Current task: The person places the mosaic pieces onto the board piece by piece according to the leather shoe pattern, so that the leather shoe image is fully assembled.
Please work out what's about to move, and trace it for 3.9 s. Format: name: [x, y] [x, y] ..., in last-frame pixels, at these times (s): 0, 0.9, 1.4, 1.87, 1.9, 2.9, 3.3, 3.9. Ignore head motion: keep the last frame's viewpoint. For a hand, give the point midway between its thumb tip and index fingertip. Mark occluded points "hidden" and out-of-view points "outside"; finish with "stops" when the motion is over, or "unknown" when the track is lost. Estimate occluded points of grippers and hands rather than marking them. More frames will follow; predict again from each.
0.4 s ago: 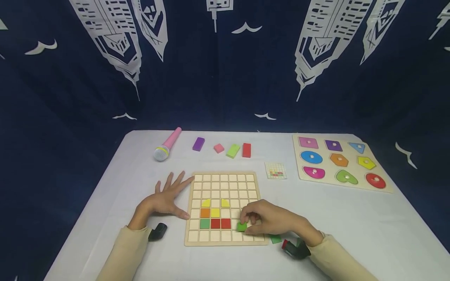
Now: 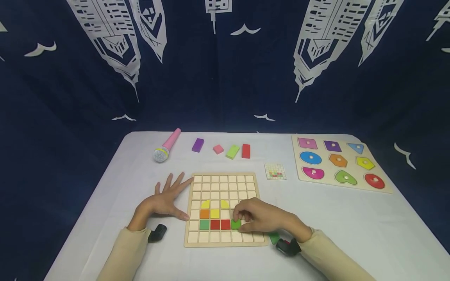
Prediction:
green square tile: hidden hidden [302, 242] [302, 244] [302, 243] [249, 223] stops
right hand: [242, 227] [250, 233] [293, 245] [303, 249] [302, 249] [253, 225] [253, 228] [257, 231]

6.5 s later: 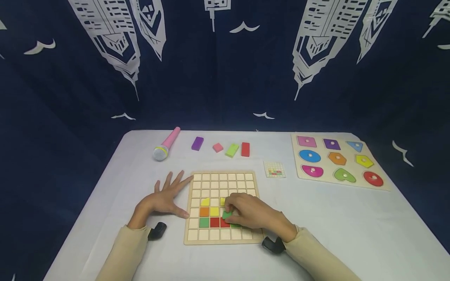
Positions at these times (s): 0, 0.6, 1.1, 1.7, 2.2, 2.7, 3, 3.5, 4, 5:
red square tile: [285, 243] [285, 243] [285, 243] [285, 243] [285, 243] [269, 227] [246, 209] [235, 210] stops
right hand: [231, 217] [228, 214] [239, 219] [284, 233] [290, 241] [276, 229] [253, 215] [243, 213] [243, 215] [267, 213]

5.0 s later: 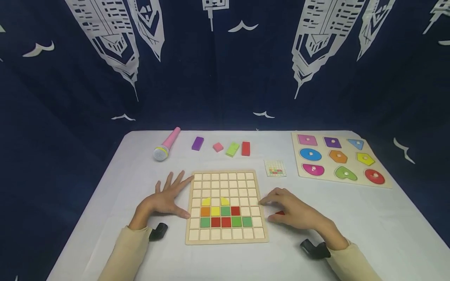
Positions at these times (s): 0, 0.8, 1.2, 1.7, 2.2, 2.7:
red quarter-circle tile: [281, 213] [277, 207] [267, 201] [248, 204] [245, 209] hidden
right hand: [268, 212] [281, 208] [271, 203] [251, 203] [249, 208] unknown

